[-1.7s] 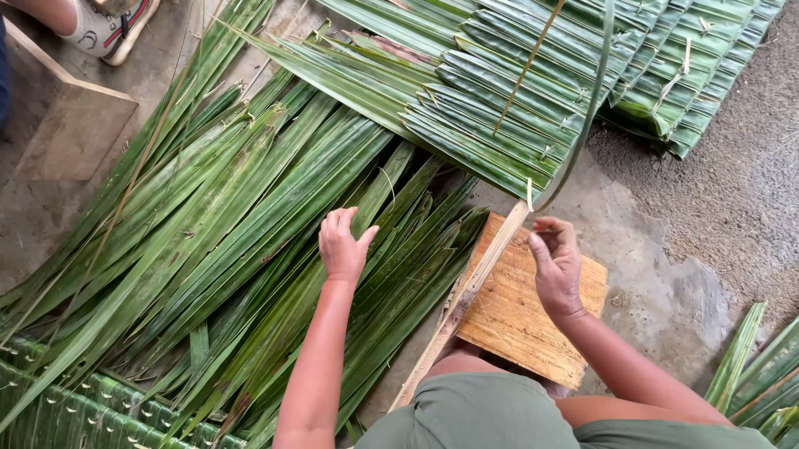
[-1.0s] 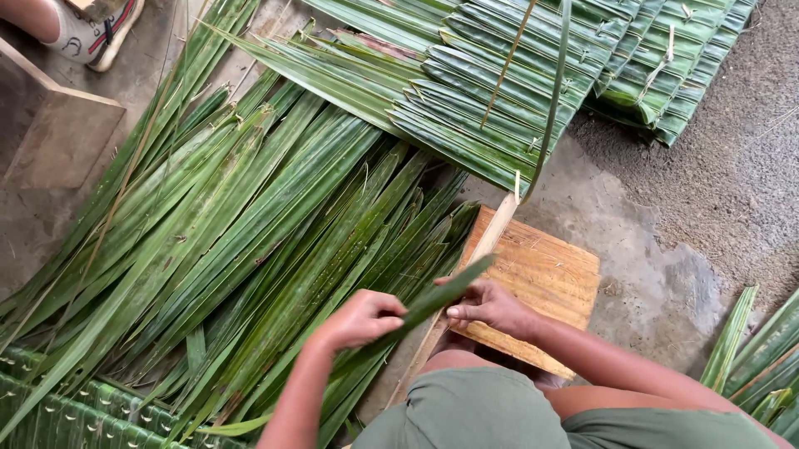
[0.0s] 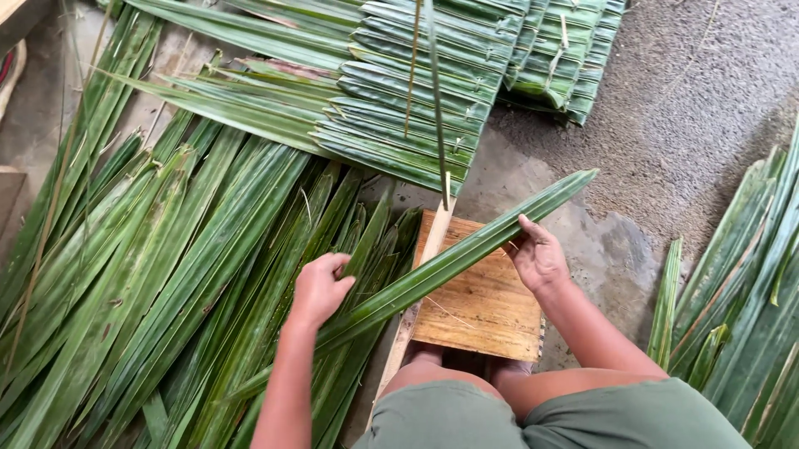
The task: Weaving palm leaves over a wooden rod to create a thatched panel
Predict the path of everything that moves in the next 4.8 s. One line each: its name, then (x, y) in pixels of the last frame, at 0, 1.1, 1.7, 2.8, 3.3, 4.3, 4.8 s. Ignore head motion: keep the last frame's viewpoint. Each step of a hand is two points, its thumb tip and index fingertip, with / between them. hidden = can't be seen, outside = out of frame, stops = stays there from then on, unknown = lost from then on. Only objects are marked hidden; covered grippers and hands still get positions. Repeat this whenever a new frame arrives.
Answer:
pair of green palm leaves: (418, 282) (408, 330) (410, 327) (553, 232) (219, 227) (451, 247) (448, 250)
dark green palm leaf: (350, 274) (330, 303) (185, 309) hidden hidden hidden hidden
left hand: (351, 282)/(351, 264) (295, 256)/(295, 248) (254, 235)/(237, 219) (534, 265)/(520, 274) (178, 214)/(159, 204) (429, 237)/(422, 225) (431, 232)/(426, 226)
right hand: (519, 219)/(518, 216) (460, 270)/(458, 260) (461, 269)/(462, 261) (465, 322)/(455, 282) (475, 281)/(467, 263) (449, 238)/(447, 228) (450, 239)/(449, 232)

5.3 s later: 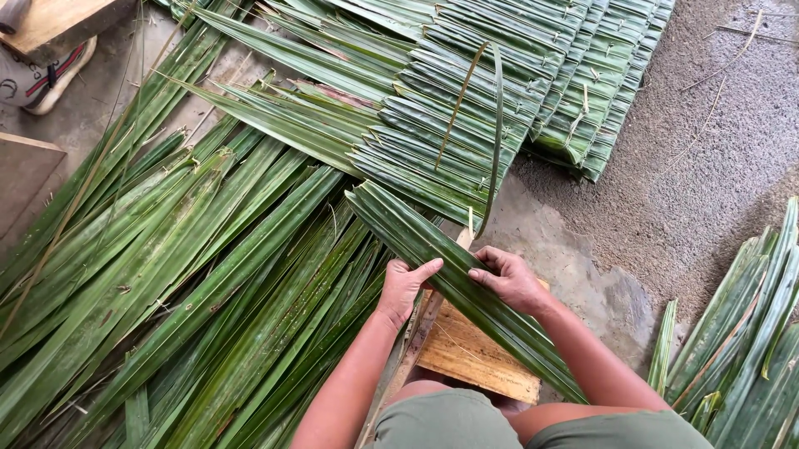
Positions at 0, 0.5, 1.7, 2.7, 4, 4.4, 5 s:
pair of green palm leaves: (462, 281) (481, 270) (476, 269) (487, 262) (493, 256) (470, 236) (428, 222)
left hand: (450, 260)/(444, 255) (419, 240)/(412, 237) (425, 237)/(419, 241) (463, 227)/(444, 214) (459, 223)/(442, 215) (457, 222)/(442, 216) (418, 220)/(434, 220)
right hand: (466, 275)/(465, 268) (471, 267)/(479, 258) (463, 259)/(468, 253) (466, 251)/(472, 244) (465, 240)/(477, 242) (451, 233)/(457, 232) (454, 235)/(458, 230)

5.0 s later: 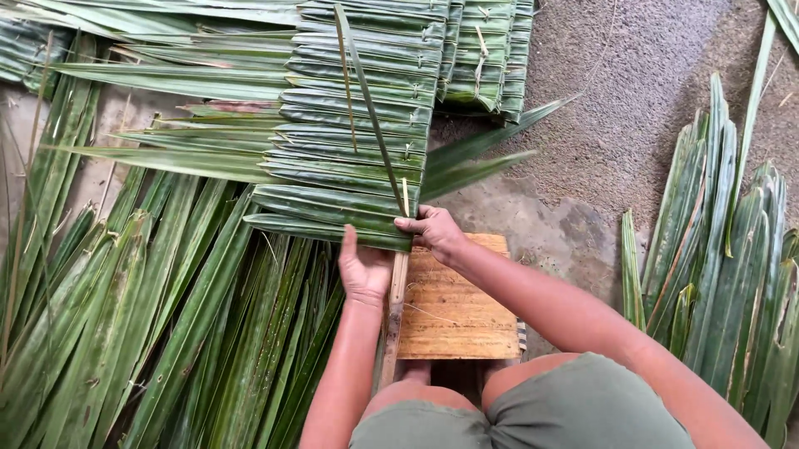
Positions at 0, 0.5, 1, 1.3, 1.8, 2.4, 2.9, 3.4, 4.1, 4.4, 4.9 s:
pair of green palm leaves: (362, 218) (307, 222) (303, 221) (300, 220) (302, 222) (306, 219) (303, 215) (304, 203) (303, 204) (301, 218) (303, 210)
left hand: (348, 221)/(368, 215) (323, 220)/(333, 225) (380, 212)/(369, 215) (381, 212)/(369, 214) (387, 212)/(373, 214) (383, 209)/(370, 216) (386, 208)/(373, 211) (382, 203)/(372, 207) (379, 199)/(371, 205) (375, 207)/(370, 218) (388, 200)/(379, 210)
right hand: (392, 222)/(397, 215) (392, 227)/(398, 221) (390, 221)/(395, 217) (396, 203)/(397, 204) (412, 199)/(412, 202) (405, 225)/(401, 232) (410, 208)/(408, 216) (406, 202)/(404, 216) (414, 208)/(414, 213) (392, 240)/(396, 234) (405, 224)/(408, 221)

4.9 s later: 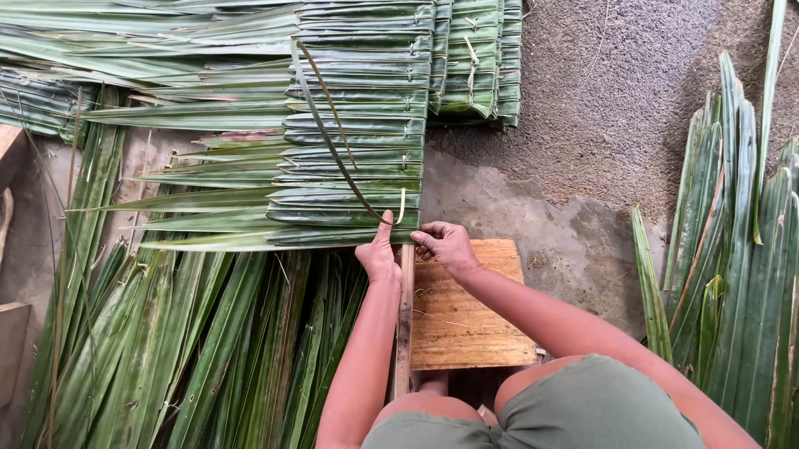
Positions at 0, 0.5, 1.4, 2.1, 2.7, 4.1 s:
pair of green palm leaves: (312, 228) (309, 225) (316, 223) (313, 220) (304, 217) (302, 210)
thatched palm leaf panel: (347, 118) (342, 120) (355, 114) (347, 117) (320, 109) (324, 118)
thin stitching strip: (322, 131) (322, 131) (322, 131) (322, 131) (325, 141) (438, 222)
left hand: (392, 211)/(385, 222) (391, 205)/(381, 214) (383, 206)/(388, 209) (390, 199)/(387, 211) (386, 193)/(379, 204) (388, 199)/(382, 209)
right hand: (412, 233)/(415, 231) (409, 188)/(409, 194) (395, 205)/(400, 204) (397, 206)/(404, 208) (373, 161)/(371, 146) (393, 194)/(397, 190)

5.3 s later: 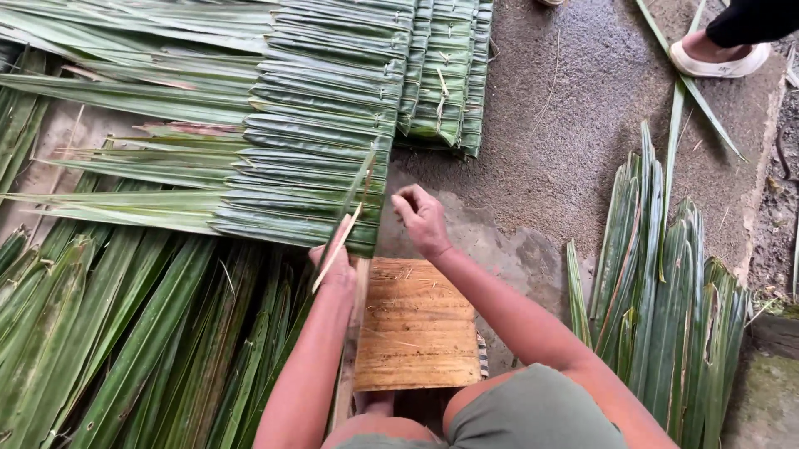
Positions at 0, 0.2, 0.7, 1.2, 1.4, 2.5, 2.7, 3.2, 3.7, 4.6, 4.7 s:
pair of green palm leaves: (262, 217) (245, 216) (235, 215) (244, 215) (248, 216) (252, 219) (257, 220) (257, 215) stops
thatched palm leaf panel: (312, 122) (299, 126) (296, 128) (302, 132) (309, 127) (313, 117) (315, 123) (317, 115) (309, 92) (314, 109) (312, 111)
wooden rod: (352, 339) (335, 346) (328, 348) (338, 345) (342, 343) (344, 342) (348, 342) (358, 341) (358, 323) stops
thin stitching strip: (350, 206) (238, 247) (211, 281) (272, 286) (275, 290) (288, 275) (315, 273) (334, 245) (303, 266) (360, 200) (355, 203)
left hand: (355, 215)/(352, 232) (343, 209)/(330, 227) (329, 215)/(317, 236) (344, 193)/(335, 220) (351, 202)/(336, 215) (365, 215)/(335, 221) (356, 215)/(336, 231) (352, 217)/(353, 228) (346, 210)/(339, 222) (337, 205)/(334, 219) (336, 203)/(333, 222)
right hand: (395, 198)/(393, 199) (350, 225)/(348, 216) (355, 234)/(359, 247) (352, 225)/(354, 232) (357, 230)/(357, 232) (358, 230)/(362, 233) (379, 228)/(382, 229) (348, 260)/(347, 260) (515, 36)/outside (312, 193)/(312, 187) (313, 196)/(312, 190)

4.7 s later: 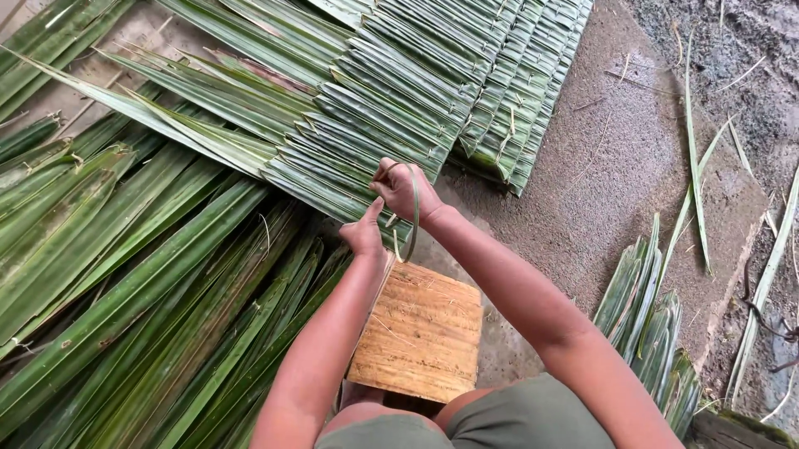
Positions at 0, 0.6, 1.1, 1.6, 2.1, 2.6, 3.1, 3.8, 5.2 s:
pair of green palm leaves: (306, 186) (305, 180) (317, 182) (310, 187) (314, 183) (318, 182) (338, 171) (333, 167) (333, 167)
thatched palm leaf panel: (390, 106) (387, 115) (395, 117) (389, 119) (398, 114) (419, 97) (422, 108) (404, 129) (404, 129)
wooden rod: (367, 318) (353, 335) (355, 341) (348, 347) (351, 349) (370, 325) (360, 334) (363, 345) (363, 345)
thin stitching strip: (416, 206) (408, 175) (379, 198) (395, 246) (358, 190) (491, 209) stops
left hand: (381, 199)/(368, 215) (390, 199)/(377, 208) (396, 208)/(386, 217) (392, 209)/(375, 209) (396, 206)/(377, 208) (407, 254)/(412, 261) (417, 242)/(419, 249) (337, 269)/(343, 266) (216, 320)/(220, 297)
right hand: (371, 186)/(373, 180) (409, 180)/(410, 174) (401, 259)/(399, 261) (386, 251)/(390, 280) (373, 291)/(391, 323) (424, 210)/(423, 200) (431, 209)/(427, 204) (437, 285)/(442, 271) (412, 317)/(413, 313)

